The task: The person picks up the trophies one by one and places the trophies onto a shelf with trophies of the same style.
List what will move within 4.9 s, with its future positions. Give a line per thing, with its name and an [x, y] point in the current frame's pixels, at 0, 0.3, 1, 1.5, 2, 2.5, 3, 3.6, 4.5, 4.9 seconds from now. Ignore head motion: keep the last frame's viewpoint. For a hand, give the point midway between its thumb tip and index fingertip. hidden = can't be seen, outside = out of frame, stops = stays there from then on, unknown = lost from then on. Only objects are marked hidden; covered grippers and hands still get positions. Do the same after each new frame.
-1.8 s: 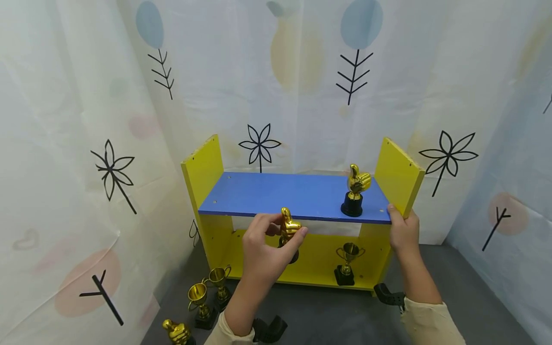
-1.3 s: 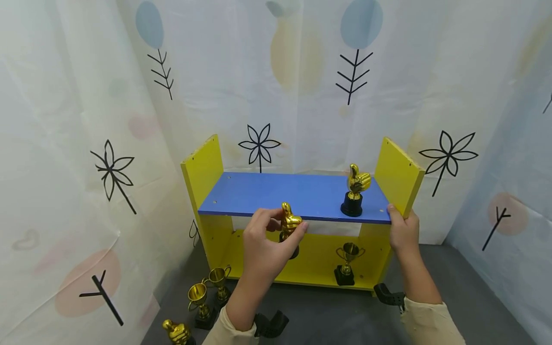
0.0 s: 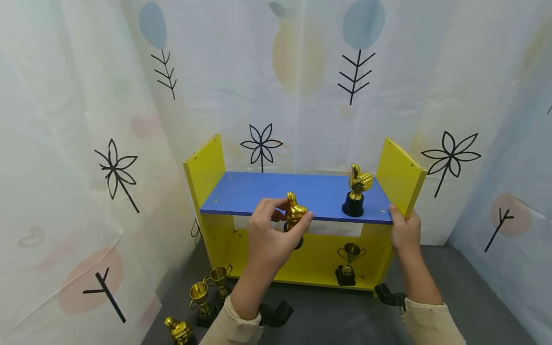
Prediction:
gold thumbs-up trophy: [296, 218] [296, 216] [298, 212] [298, 209] [299, 205] [298, 203] [298, 201] [297, 198] [297, 193] [297, 191]
left hand: [302, 211] [303, 210] [305, 206] [306, 202] [306, 198] [305, 195] [305, 193] [303, 191] [302, 187] [302, 186]

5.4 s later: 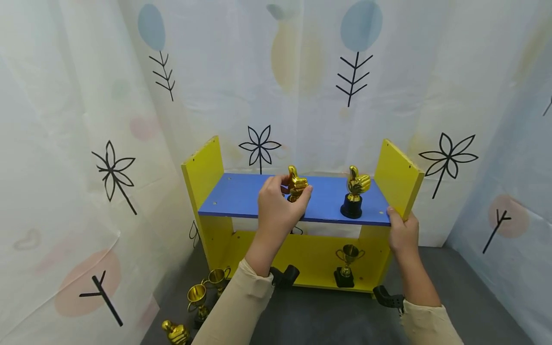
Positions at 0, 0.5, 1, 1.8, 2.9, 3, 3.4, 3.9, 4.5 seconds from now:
left hand: [301, 185] [304, 184] [305, 184] [305, 186] [302, 190] [302, 190] [301, 193] [299, 197] [299, 203]

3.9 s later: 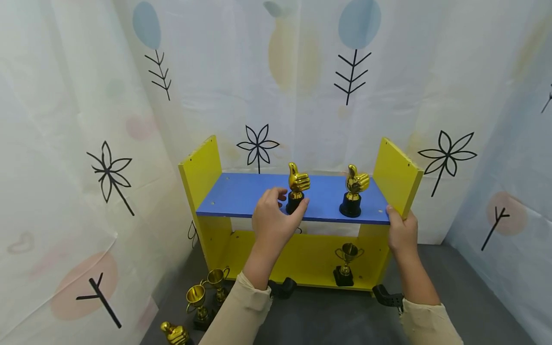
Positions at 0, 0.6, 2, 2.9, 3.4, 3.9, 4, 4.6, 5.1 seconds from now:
left hand: [298, 197] [297, 202] [295, 216] [296, 218] [293, 225] [282, 234] [279, 236] [261, 245] [248, 248]

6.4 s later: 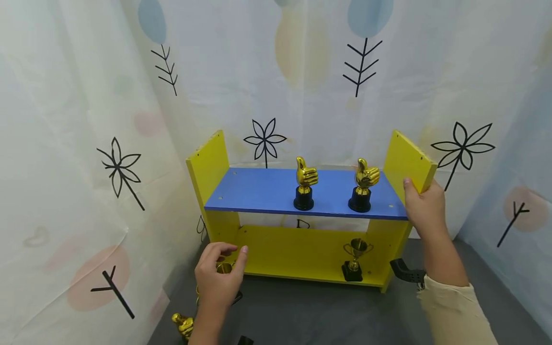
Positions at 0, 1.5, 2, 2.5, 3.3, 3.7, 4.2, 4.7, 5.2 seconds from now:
left hand: [241, 251] [224, 277] [214, 278] [201, 285] [186, 301] [187, 309] [189, 316] [190, 318] [192, 320]

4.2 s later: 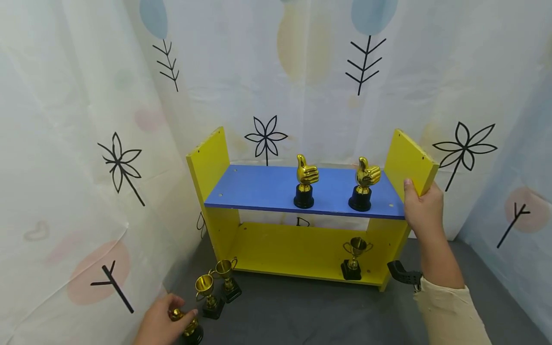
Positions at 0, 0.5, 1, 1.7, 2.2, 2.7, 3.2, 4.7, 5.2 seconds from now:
gold thumbs-up trophy: [190, 328] [190, 327] [190, 326] [189, 326] [189, 327] [188, 326] [186, 326] [183, 308] [183, 306]

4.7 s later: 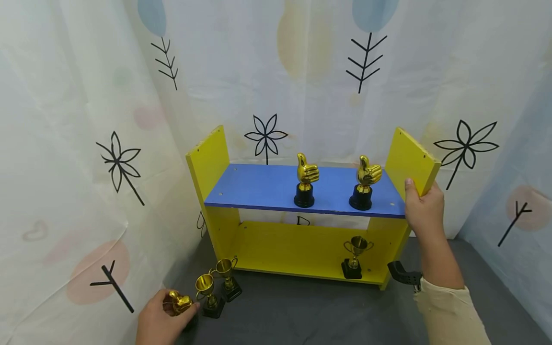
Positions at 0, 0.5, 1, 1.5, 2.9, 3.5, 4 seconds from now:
gold thumbs-up trophy: [183, 308] [183, 306] [184, 302] [186, 299] [185, 287] [183, 283] [190, 278]
left hand: [187, 304] [188, 302] [186, 297] [188, 293] [185, 278] [184, 274] [190, 269]

